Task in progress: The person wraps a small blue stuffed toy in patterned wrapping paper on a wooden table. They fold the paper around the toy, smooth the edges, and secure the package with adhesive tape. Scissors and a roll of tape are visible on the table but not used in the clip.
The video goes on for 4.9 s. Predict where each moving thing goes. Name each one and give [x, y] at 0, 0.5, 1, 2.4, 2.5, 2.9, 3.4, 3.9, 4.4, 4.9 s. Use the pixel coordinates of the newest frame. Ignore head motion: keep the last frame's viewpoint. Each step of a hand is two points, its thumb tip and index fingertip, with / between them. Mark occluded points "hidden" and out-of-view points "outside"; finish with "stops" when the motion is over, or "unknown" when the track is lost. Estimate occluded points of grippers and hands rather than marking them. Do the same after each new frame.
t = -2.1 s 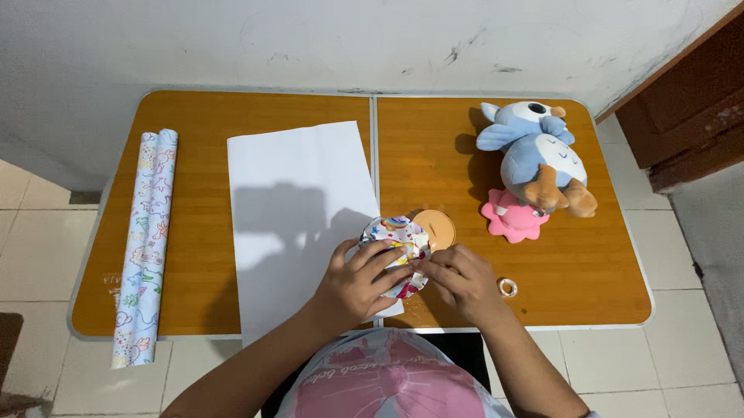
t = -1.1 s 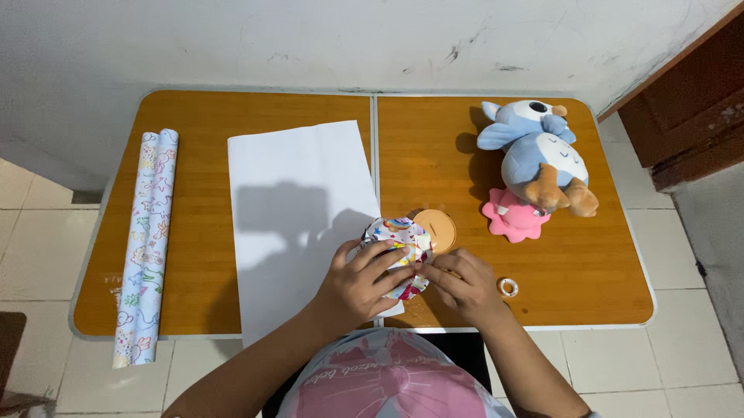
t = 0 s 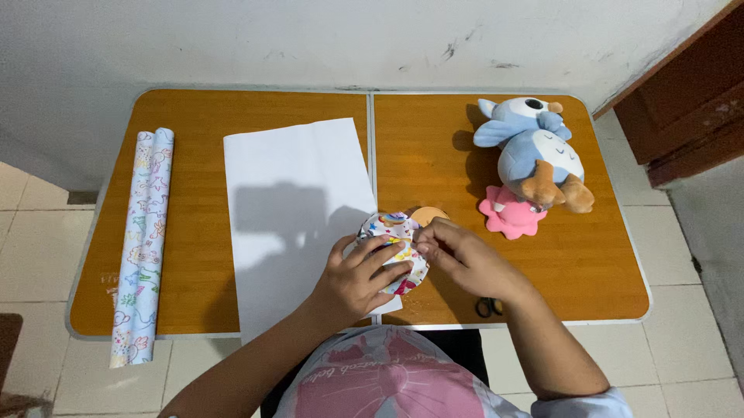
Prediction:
toy bundle in patterned wrapping paper: [393, 251] [391, 252] [391, 252] [391, 255] [391, 255] [391, 253] [385, 240] [391, 234] [387, 228] [387, 227]
left hand: [395, 298]/[409, 265] [396, 296]/[409, 268] [395, 298]/[409, 269] [399, 295]/[413, 276] [400, 297]/[413, 276] [392, 293]/[408, 271] [383, 284]/[396, 261] [379, 283]/[374, 265] [372, 260]/[364, 262] [376, 259]/[361, 260]
right hand: [423, 252]/[424, 248] [419, 253]/[417, 245] [418, 253]/[418, 245] [415, 260]/[423, 236] [414, 260]/[427, 237] [412, 248]/[429, 212] [406, 274]/[409, 255] [412, 270]/[410, 255] [405, 257]/[411, 256] [405, 255]/[410, 257]

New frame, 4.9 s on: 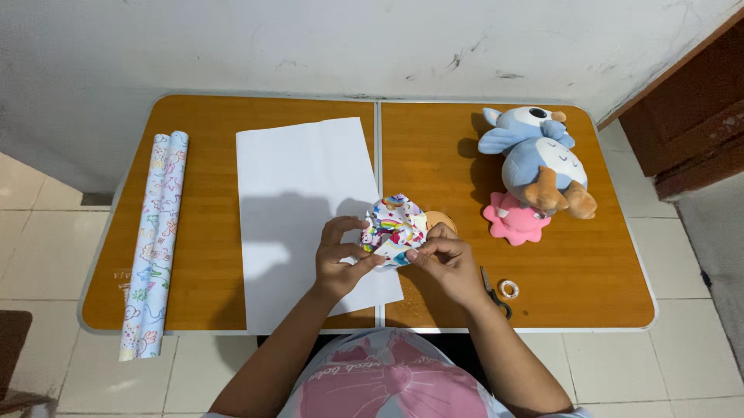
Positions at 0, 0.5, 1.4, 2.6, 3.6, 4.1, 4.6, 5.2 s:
toy bundle in patterned wrapping paper: [394, 231] [395, 232] [398, 236] [395, 234] [372, 225] [372, 244] [371, 249] [365, 261]
left hand: [382, 261]/[367, 262] [381, 254]/[353, 219] [401, 250]/[384, 202] [382, 258]/[358, 232] [383, 247]/[337, 210] [373, 282]/[346, 234] [380, 269]/[358, 241] [377, 264]/[365, 258]
right hand: [411, 259]/[415, 260] [410, 252]/[416, 259] [412, 241]/[427, 216] [412, 238]/[425, 216] [371, 261]/[387, 225] [407, 258]/[389, 237] [385, 272]/[380, 244] [382, 275]/[380, 259]

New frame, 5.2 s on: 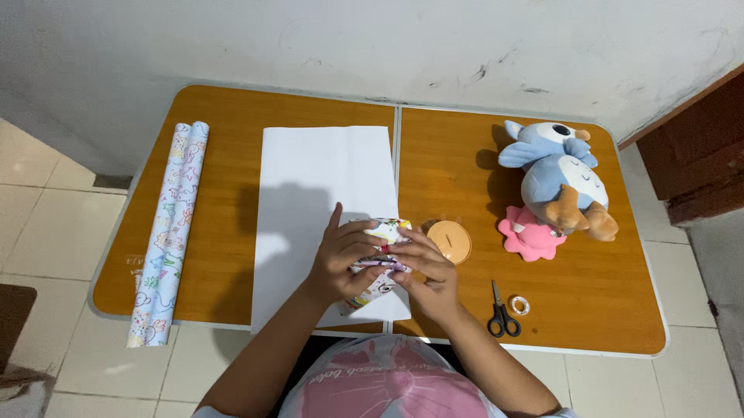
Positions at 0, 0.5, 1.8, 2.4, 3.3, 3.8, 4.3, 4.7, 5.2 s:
toy bundle in patterned wrapping paper: [375, 262] [373, 264] [376, 266] [378, 265] [387, 274] [387, 275] [375, 277] stops
left hand: [387, 267]/[376, 259] [378, 251]/[371, 255] [367, 247]/[364, 249] [363, 245]/[348, 229] [387, 310]/[379, 262] [386, 267]/[378, 240] [374, 266]/[374, 240] [372, 268]/[373, 242] [370, 260]/[369, 242]
right hand: [391, 278]/[391, 262] [394, 266]/[394, 265] [394, 259]/[407, 278] [391, 250]/[392, 220] [397, 263]/[400, 240] [398, 259]/[396, 242] [395, 259]/[389, 249] [395, 268]/[388, 249] [390, 262]/[380, 244]

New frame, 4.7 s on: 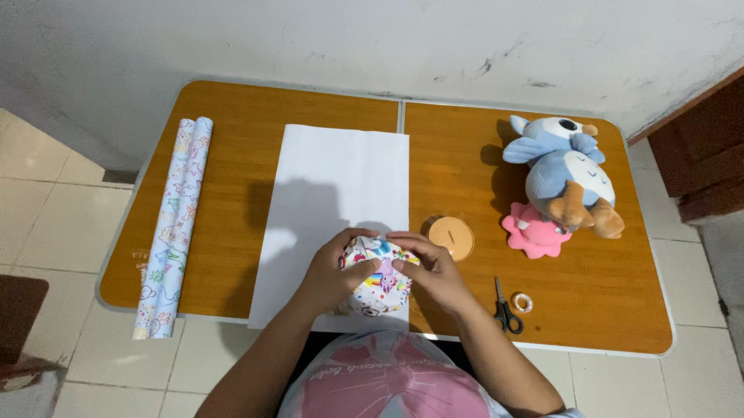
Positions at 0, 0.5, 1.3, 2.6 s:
toy bundle in patterned wrapping paper: [378, 274] [374, 273] [376, 272] [396, 264]
left hand: [374, 265]/[376, 239] [372, 257]/[372, 239] [380, 269]/[369, 238] [398, 267]/[393, 228]
right hand: [398, 265]/[391, 246] [393, 259]/[383, 241] [412, 262]/[407, 248] [450, 246]/[446, 245]

